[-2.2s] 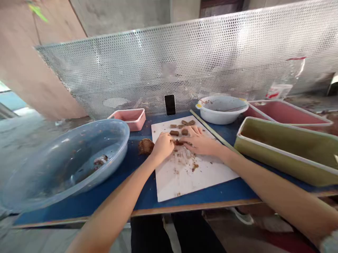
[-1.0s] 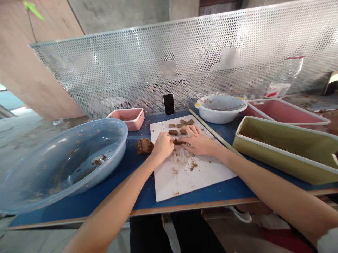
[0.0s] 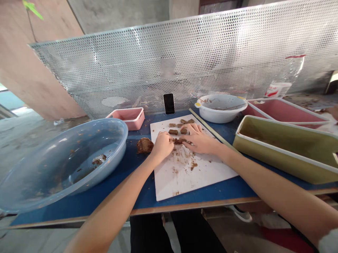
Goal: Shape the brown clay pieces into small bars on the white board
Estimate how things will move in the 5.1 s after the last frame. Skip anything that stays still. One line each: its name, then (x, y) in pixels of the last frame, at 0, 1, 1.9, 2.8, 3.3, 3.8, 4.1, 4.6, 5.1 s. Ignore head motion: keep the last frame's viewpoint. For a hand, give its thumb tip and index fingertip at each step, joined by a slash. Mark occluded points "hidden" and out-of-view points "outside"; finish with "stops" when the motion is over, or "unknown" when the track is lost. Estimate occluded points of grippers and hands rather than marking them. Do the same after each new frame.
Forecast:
left hand: (168, 142)/(174, 145) (168, 142)/(174, 145) (168, 142)/(175, 144) (168, 140)/(176, 141) (175, 142)/(182, 142) (174, 139)/(179, 136) (180, 143)/(180, 134) (184, 145)/(183, 135) (183, 143)/(182, 133)
right hand: (183, 142)/(180, 140) (184, 143)/(178, 142) (184, 144)/(177, 141) (191, 135)/(185, 135) (192, 138)/(188, 141) (186, 141)/(182, 140) (187, 136)/(183, 135) (185, 142)/(183, 141) (185, 142)/(184, 143)

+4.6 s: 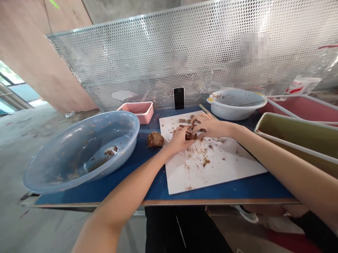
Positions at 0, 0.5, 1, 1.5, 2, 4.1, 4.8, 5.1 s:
left hand: (194, 141)/(193, 130) (193, 138)/(193, 128) (194, 136)/(191, 128) (192, 137)/(191, 128) (192, 137)/(192, 127) (190, 137)/(191, 127) (188, 137)/(191, 127) (186, 136)/(190, 127)

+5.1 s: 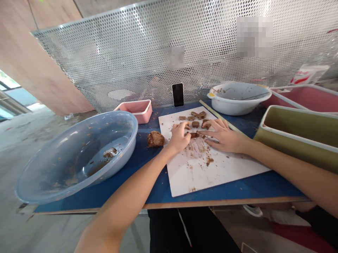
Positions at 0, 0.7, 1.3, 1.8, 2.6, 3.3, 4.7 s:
left hand: (187, 135)/(191, 125) (178, 135)/(187, 123) (179, 136)/(185, 124) (187, 136)/(189, 125) (186, 136)/(188, 125) (187, 136)/(189, 125) (181, 138)/(187, 125)
right hand: (205, 140)/(196, 133) (199, 137)/(191, 131) (196, 140)/(188, 136) (196, 141)/(187, 134) (196, 142)/(187, 134) (196, 143)/(187, 134) (273, 107)/(267, 112)

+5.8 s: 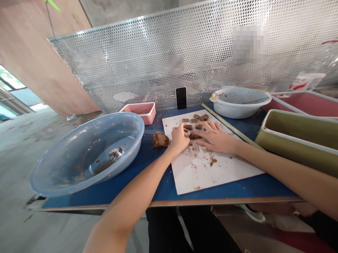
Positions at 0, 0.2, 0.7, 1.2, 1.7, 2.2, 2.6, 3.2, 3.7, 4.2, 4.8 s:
left hand: (184, 139)/(188, 126) (184, 139)/(188, 126) (183, 138)/(188, 126) (183, 138)/(188, 126) (183, 138)/(188, 126) (184, 138)/(188, 127) (184, 138)/(188, 127) (184, 138)/(190, 128) (184, 138)/(190, 128) (186, 136)/(190, 131) (188, 136)/(189, 136)
right hand: (197, 142)/(190, 133) (196, 142)/(190, 133) (196, 143)/(190, 132) (197, 144)/(189, 132) (197, 143)/(190, 132) (197, 143)/(192, 134) (198, 142)/(192, 134) (198, 143)/(194, 136) (198, 144)/(193, 136) (199, 137)/(197, 134) (194, 134)/(193, 136)

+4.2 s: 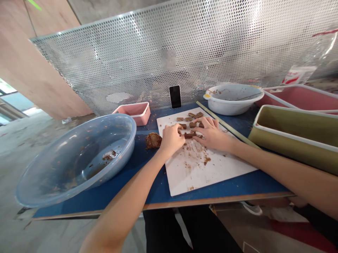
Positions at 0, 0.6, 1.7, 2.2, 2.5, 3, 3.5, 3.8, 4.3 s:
left hand: (180, 136)/(184, 130) (183, 135)/(183, 136) (184, 135)/(185, 136) (184, 135)/(185, 138) (184, 136)/(186, 138) (184, 135)/(185, 137) (182, 136)/(182, 135) (181, 136)/(183, 137) (182, 137)/(185, 137)

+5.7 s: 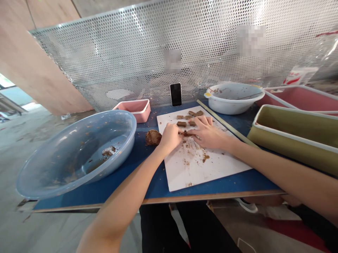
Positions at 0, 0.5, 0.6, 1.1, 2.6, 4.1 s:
left hand: (181, 134)/(184, 137) (180, 133)/(182, 136) (180, 133)/(182, 135) (183, 133)/(185, 134) (182, 133)/(185, 135) (183, 135)/(182, 130)
right hand: (194, 135)/(188, 135) (196, 129)/(192, 129) (196, 130)/(192, 129) (193, 134)/(188, 135) (192, 135)/(187, 135) (195, 130)/(188, 126)

